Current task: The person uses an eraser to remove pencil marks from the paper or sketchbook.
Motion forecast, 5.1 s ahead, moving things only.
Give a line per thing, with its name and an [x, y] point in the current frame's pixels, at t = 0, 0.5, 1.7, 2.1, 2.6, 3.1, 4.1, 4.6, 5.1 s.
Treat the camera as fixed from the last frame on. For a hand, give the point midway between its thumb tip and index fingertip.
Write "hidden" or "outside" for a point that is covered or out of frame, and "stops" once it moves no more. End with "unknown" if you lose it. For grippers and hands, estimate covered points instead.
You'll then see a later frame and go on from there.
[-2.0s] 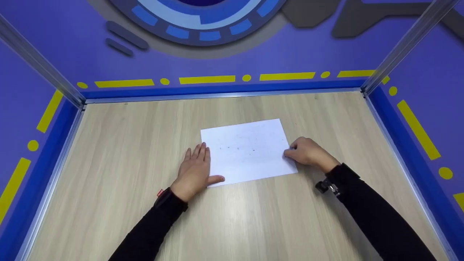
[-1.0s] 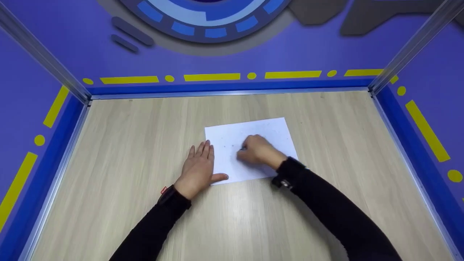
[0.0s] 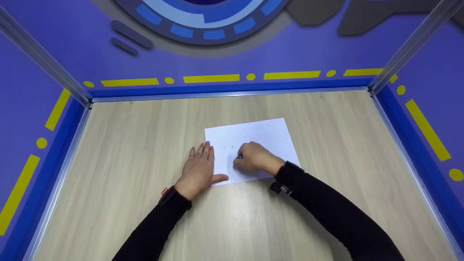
small blue eraser: [239, 157] [281, 150] [287, 152] [271, 151] [218, 158] [251, 154] [221, 152] [273, 146] [234, 145]
right hand: [248, 165] [283, 160] [287, 161] [273, 158] [222, 167] [256, 162] [224, 160] [273, 155] [237, 155]

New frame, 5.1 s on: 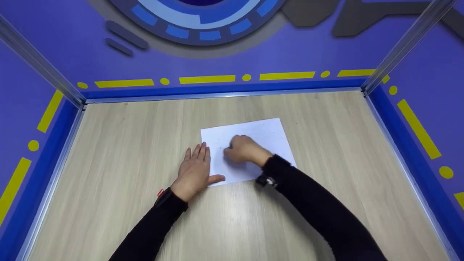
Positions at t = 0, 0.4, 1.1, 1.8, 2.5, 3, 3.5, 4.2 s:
small blue eraser: [231, 146] [225, 145] [273, 138] [222, 140] [274, 134] [218, 154] [272, 143] [225, 156]
right hand: [234, 156] [229, 154] [274, 147] [226, 149] [273, 144] [223, 161] [272, 152] [230, 164]

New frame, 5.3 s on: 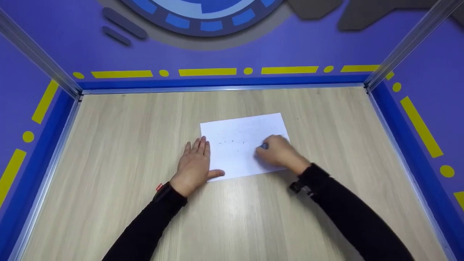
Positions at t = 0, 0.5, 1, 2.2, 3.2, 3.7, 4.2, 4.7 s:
small blue eraser: [264, 146] [225, 156] [287, 149] [277, 131] [217, 134] [277, 126] [305, 124] [306, 134]
right hand: [265, 155] [228, 165] [288, 157] [275, 139] [221, 140] [276, 135] [305, 131] [314, 140]

